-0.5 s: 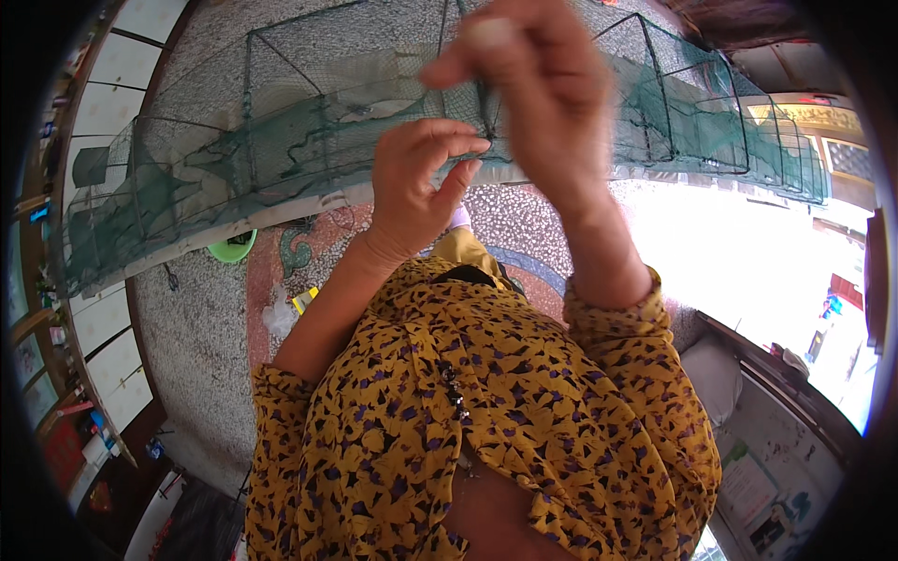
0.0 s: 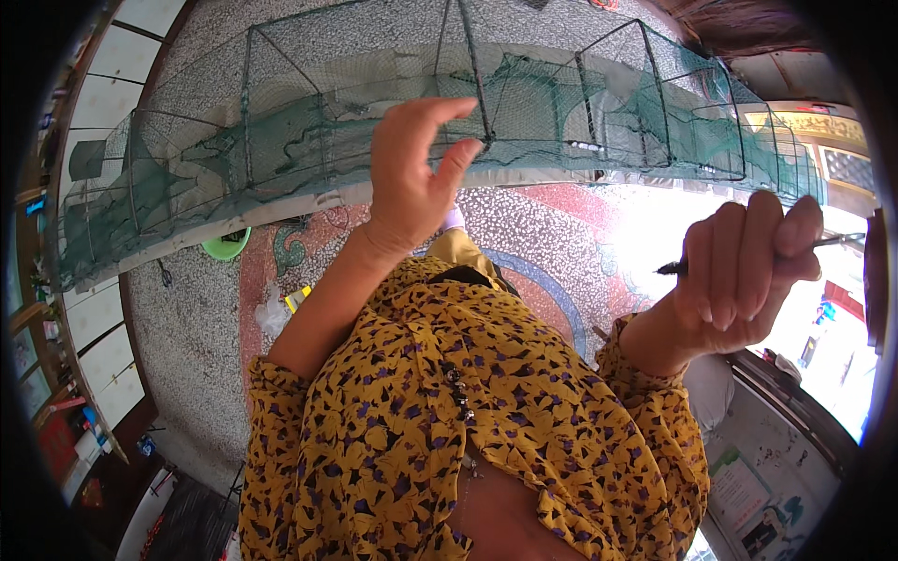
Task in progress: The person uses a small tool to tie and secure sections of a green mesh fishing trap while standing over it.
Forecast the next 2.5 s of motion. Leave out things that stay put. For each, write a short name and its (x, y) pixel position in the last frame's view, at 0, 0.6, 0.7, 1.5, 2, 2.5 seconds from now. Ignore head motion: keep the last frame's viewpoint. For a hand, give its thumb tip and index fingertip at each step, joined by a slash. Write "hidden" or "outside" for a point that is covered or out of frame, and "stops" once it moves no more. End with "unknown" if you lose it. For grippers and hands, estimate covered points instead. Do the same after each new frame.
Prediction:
small dark netting needle: (758, 254) (528, 101) (537, 98) (480, 175) (423, 259) (425, 126)
left hand: (485, 145)/(482, 106) (456, 202)/(470, 189) (453, 203)/(465, 187) (446, 225)/(449, 212) (484, 218)/(462, 175) (449, 187)/(457, 176)
right hand: (821, 268)/(794, 250) (520, 113)/(517, 111) (511, 121)/(509, 119) (455, 190)/(439, 186) (424, 258)/(427, 231) outside

